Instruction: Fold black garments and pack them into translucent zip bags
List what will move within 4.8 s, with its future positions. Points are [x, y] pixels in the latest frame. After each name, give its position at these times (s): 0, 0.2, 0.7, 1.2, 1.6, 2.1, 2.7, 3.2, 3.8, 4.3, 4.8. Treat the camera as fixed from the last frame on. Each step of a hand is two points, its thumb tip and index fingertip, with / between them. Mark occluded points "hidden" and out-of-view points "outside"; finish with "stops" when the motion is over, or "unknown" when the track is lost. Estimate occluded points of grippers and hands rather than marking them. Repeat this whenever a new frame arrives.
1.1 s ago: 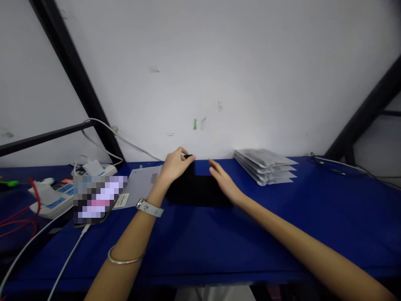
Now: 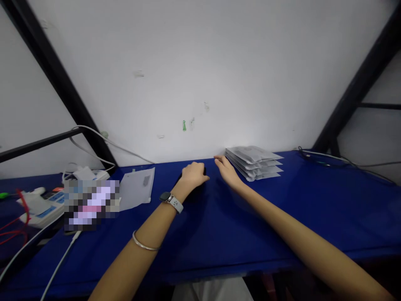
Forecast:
black garment: [195, 187] [192, 185] [189, 185] [200, 171] [199, 174] [189, 177] [189, 175] [189, 176] [193, 172] [193, 182] [190, 177]
translucent zip bag with label: [134, 189] [134, 189] [131, 188] [131, 190] [147, 185] [157, 182] [160, 181] [161, 186] [165, 180] [183, 169] [177, 168]
left hand: [208, 177]/[203, 175] [190, 164]/[187, 167] [155, 181]/[152, 183] [152, 182]/[149, 184] [165, 183]/[164, 186] [179, 182]/[182, 183] [179, 176]/[181, 178] [180, 175]/[185, 177] [186, 176]/[194, 174] [183, 178]/[187, 180] [182, 177]/[188, 171]
right hand: [216, 159]/[212, 157] [213, 161]/[213, 154] [173, 204]/[182, 173] [190, 180]/[195, 164] [191, 187]/[193, 166] [185, 185]/[180, 171] [182, 189]/[175, 180] [185, 190]/[176, 181] [180, 191]/[175, 183] [191, 191]/[186, 179] [185, 183]/[183, 177]

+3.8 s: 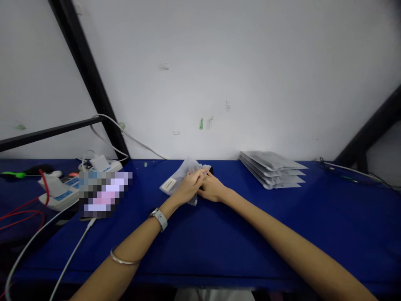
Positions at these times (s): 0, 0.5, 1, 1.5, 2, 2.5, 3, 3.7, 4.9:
black garment: [208, 173] [209, 183] [204, 177] [204, 179] [202, 171] [199, 170] [200, 170] [206, 171] [196, 179]
translucent zip bag with label: [185, 178] [202, 169] [196, 167] [208, 169] [201, 165] [200, 166] [199, 165] [206, 168] [196, 176]
left hand: [202, 176]/[210, 175] [198, 178]/[201, 180] [197, 176]/[203, 171] [191, 178]/[195, 175] [192, 179]/[196, 176] [181, 176]/[183, 173] [182, 172]/[183, 172] [192, 176]/[192, 179] [181, 175]/[190, 167]
right hand: [193, 191]/[188, 182] [206, 192]/[200, 179] [199, 183]/[196, 177] [201, 185]/[203, 172] [197, 170]/[197, 163] [204, 186]/[197, 180] [215, 172]/[217, 169] [207, 178]/[201, 172] [196, 196]/[194, 198]

